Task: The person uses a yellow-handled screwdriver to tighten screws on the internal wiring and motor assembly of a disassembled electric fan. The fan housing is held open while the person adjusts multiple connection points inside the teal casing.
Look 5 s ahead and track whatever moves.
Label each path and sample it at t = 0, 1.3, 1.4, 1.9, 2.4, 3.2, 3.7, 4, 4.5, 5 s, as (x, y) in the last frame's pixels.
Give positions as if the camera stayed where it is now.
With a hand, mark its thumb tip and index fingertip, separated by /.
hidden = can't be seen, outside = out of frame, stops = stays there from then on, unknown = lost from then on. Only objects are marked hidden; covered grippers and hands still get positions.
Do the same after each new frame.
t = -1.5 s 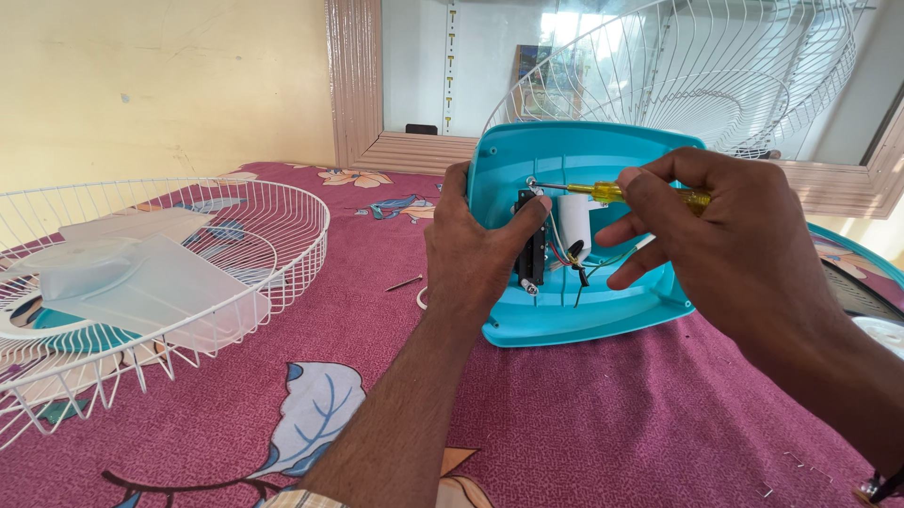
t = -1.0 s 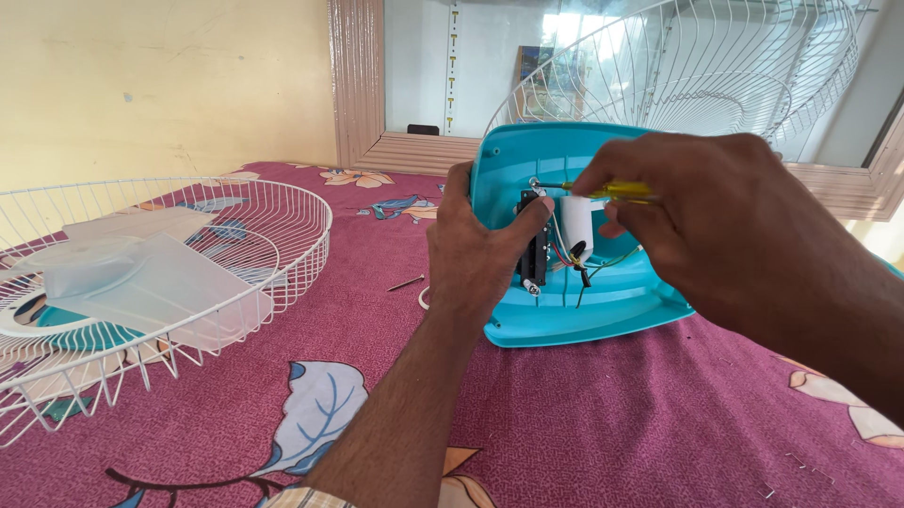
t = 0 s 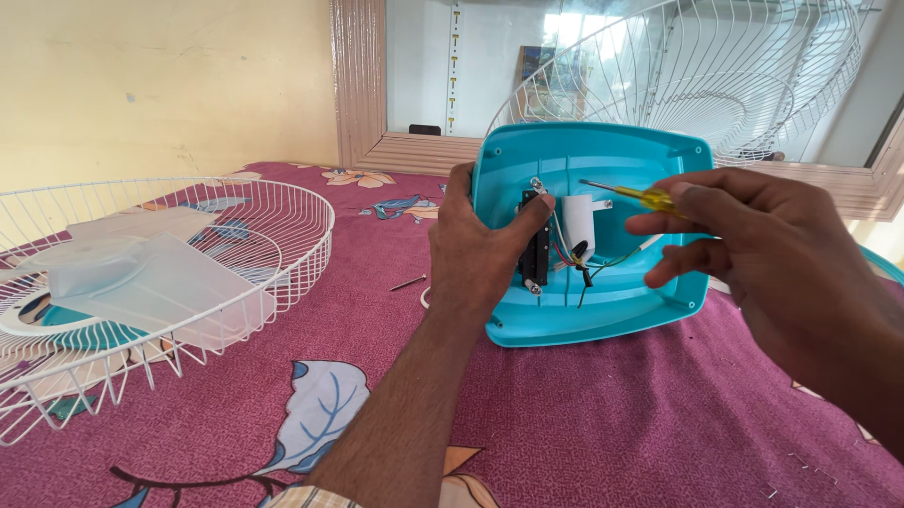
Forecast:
yellow-handled screwdriver: (655, 200) (685, 233) (684, 234) (684, 219) (692, 204) (699, 209) (678, 246) (679, 244) (671, 246) (678, 214)
left hand: (552, 199)/(493, 173) (549, 206)/(498, 198) (550, 207)/(501, 197) (555, 220)/(492, 194) stops
right hand: (690, 186)/(661, 195) (711, 220)/(681, 236) (710, 221)/(680, 237) (699, 217)/(684, 220) (695, 216)/(683, 206) (713, 221)/(705, 211) (692, 233)/(674, 250) (695, 231)/(679, 249) (684, 226)/(681, 254) (691, 209)/(692, 232)

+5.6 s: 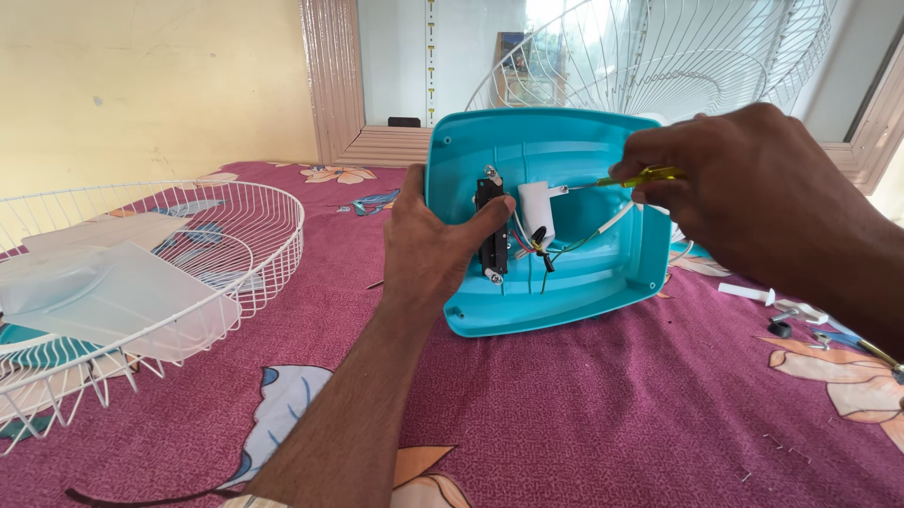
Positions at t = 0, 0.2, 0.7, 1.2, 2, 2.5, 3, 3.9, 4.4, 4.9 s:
yellow-handled screwdriver: (638, 178) (634, 196) (644, 211) (640, 214) (637, 210) (644, 176) (677, 227) (754, 334) (749, 332) (749, 351)
teal fan housing: (549, 220) (548, 218) (553, 219) (553, 217) (552, 218) (551, 218) (552, 217) (590, 221) stops
left hand: (513, 204)/(458, 184) (511, 202)/(459, 178) (513, 205)/(456, 180) (512, 205)/(455, 181) (514, 206)/(457, 180) (515, 208)/(462, 179) (514, 205)/(462, 180) (616, 227)/(612, 147) (670, 278)/(665, 220) (523, 209)/(475, 132)
right hand: (631, 201)/(627, 183) (631, 212)/(618, 186) (666, 200)/(657, 225) (651, 196)/(653, 227) (645, 214)/(648, 228) (633, 191)/(647, 181) (678, 249)/(687, 235) (783, 343)/(773, 326) (788, 346)/(766, 310) (750, 338)/(735, 328)

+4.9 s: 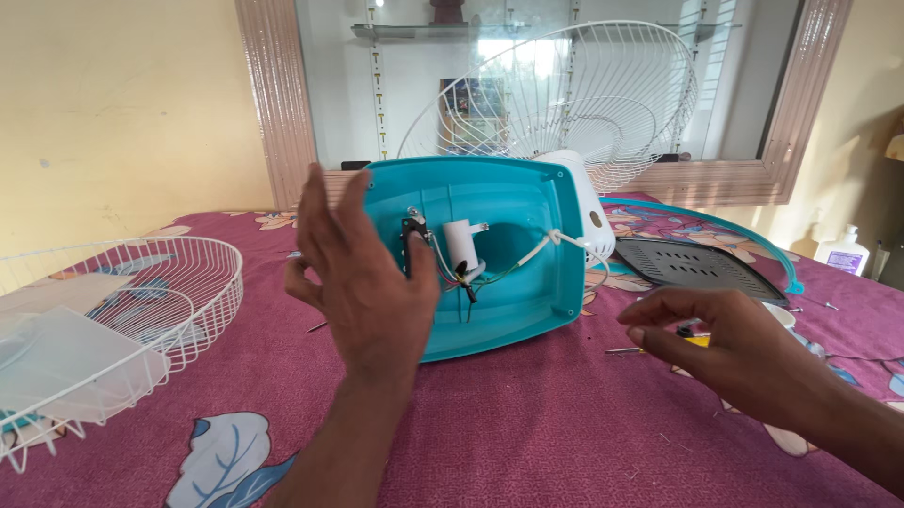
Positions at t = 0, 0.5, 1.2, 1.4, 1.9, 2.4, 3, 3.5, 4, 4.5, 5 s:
teal fan housing: (469, 255) (448, 262) (451, 251) (450, 250) (450, 250) (452, 248) stops
left hand: (418, 239)/(358, 175) (390, 232)/(348, 219) (385, 223)/(376, 229) (382, 221)/(375, 228) (382, 220)/(374, 227) (384, 225)/(375, 229) stops
right hand: (633, 337)/(627, 329) (537, 292)/(527, 291) (415, 223)/(412, 207) (402, 224)/(397, 220) (384, 208)/(414, 231) (388, 212)/(409, 216) (390, 218)/(387, 208) (384, 190)/(417, 237) (384, 210)/(402, 209) (383, 217)/(388, 201) (381, 188)/(424, 239)

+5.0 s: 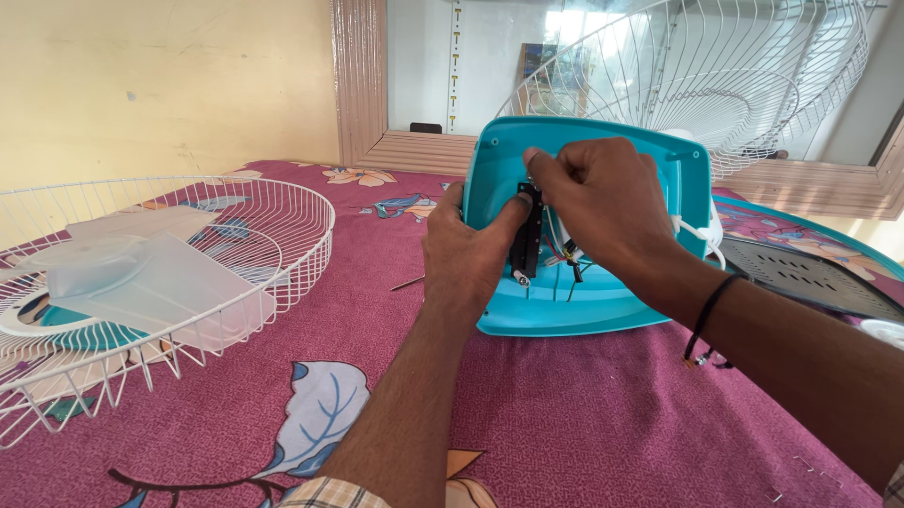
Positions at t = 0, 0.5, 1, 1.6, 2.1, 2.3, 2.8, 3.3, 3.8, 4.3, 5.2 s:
small metal screw: (535, 176) (538, 173) (628, 211) (779, 268) (805, 318) (803, 324) (818, 313) hidden hidden hidden hidden
left hand: (523, 200)/(498, 199) (525, 200)/(499, 200) (525, 201)/(453, 152) (626, 229)/(633, 197) (763, 296)/(764, 251) (809, 311)/(799, 272) (814, 319)/(805, 319) (800, 321)/(793, 322) (789, 332)/(777, 323) (810, 292)/(804, 268) (535, 219)/(503, 161)
right hand: (532, 155)/(566, 215) (539, 179)/(545, 172) (633, 221)/(636, 228) (795, 277)/(790, 292) (817, 331)/(817, 333) (816, 332)/(816, 335) (819, 316)/(820, 325) (845, 312)/(842, 319) (843, 314)/(837, 321) (834, 310)/(828, 314) (800, 389)/(790, 370)

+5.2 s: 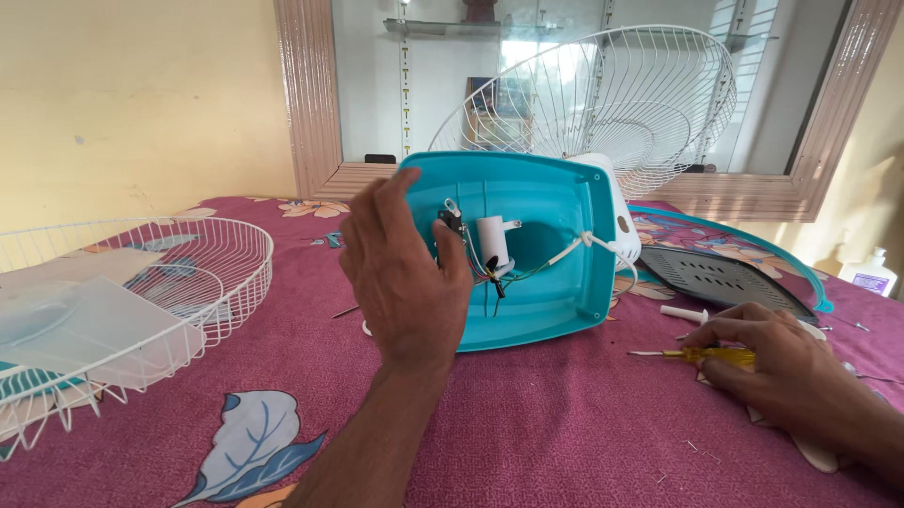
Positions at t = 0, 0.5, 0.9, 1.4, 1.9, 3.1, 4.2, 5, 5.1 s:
yellow-handled screwdriver: (695, 354) (659, 291) (603, 203) (581, 248) (577, 239) (575, 243) (576, 226) (573, 231) (573, 235)
left hand: (443, 224)/(407, 172) (453, 204)/(416, 211) (472, 226)/(431, 226) (471, 222)/(419, 198) (472, 222)/(427, 212) (474, 221)/(427, 206) stops
right hand: (699, 370)/(693, 354) (673, 305)/(659, 299) (617, 216)/(609, 213) (596, 249)/(581, 251) (590, 247)/(575, 244) (593, 241)/(568, 242) (579, 220)/(574, 230) (562, 242)/(557, 218) (564, 251)/(563, 226)

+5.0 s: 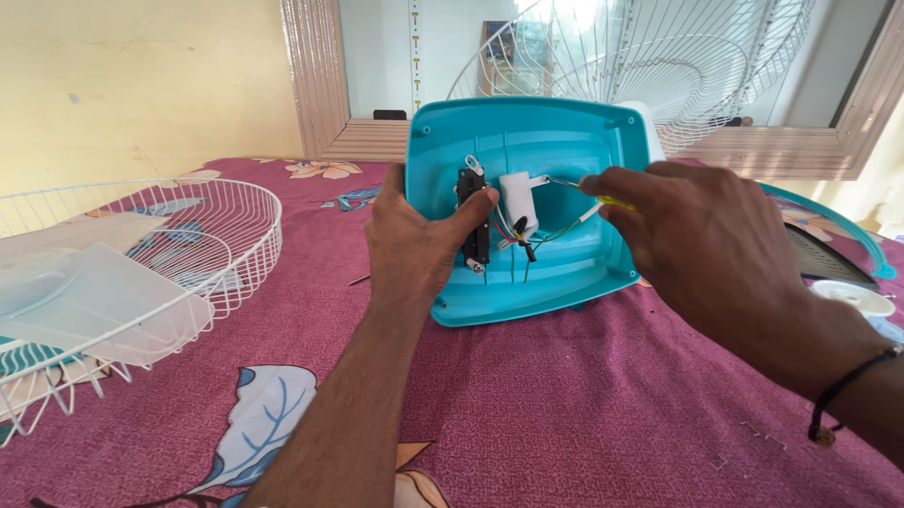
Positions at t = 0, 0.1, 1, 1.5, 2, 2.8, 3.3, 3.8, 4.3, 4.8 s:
yellow-handled screwdriver: (607, 198) (607, 203) (617, 201) (614, 204) (617, 193) (607, 187) (638, 181) (627, 194) (616, 197) (616, 195)
right hand: (594, 211)/(587, 183) (595, 221)/(592, 192) (642, 201)/(622, 227) (622, 188)/(604, 230) (631, 188)/(635, 209) (618, 204)/(611, 203) (645, 202)/(659, 171) (653, 184)/(638, 207) (640, 188)/(628, 213) (630, 206)/(627, 196)

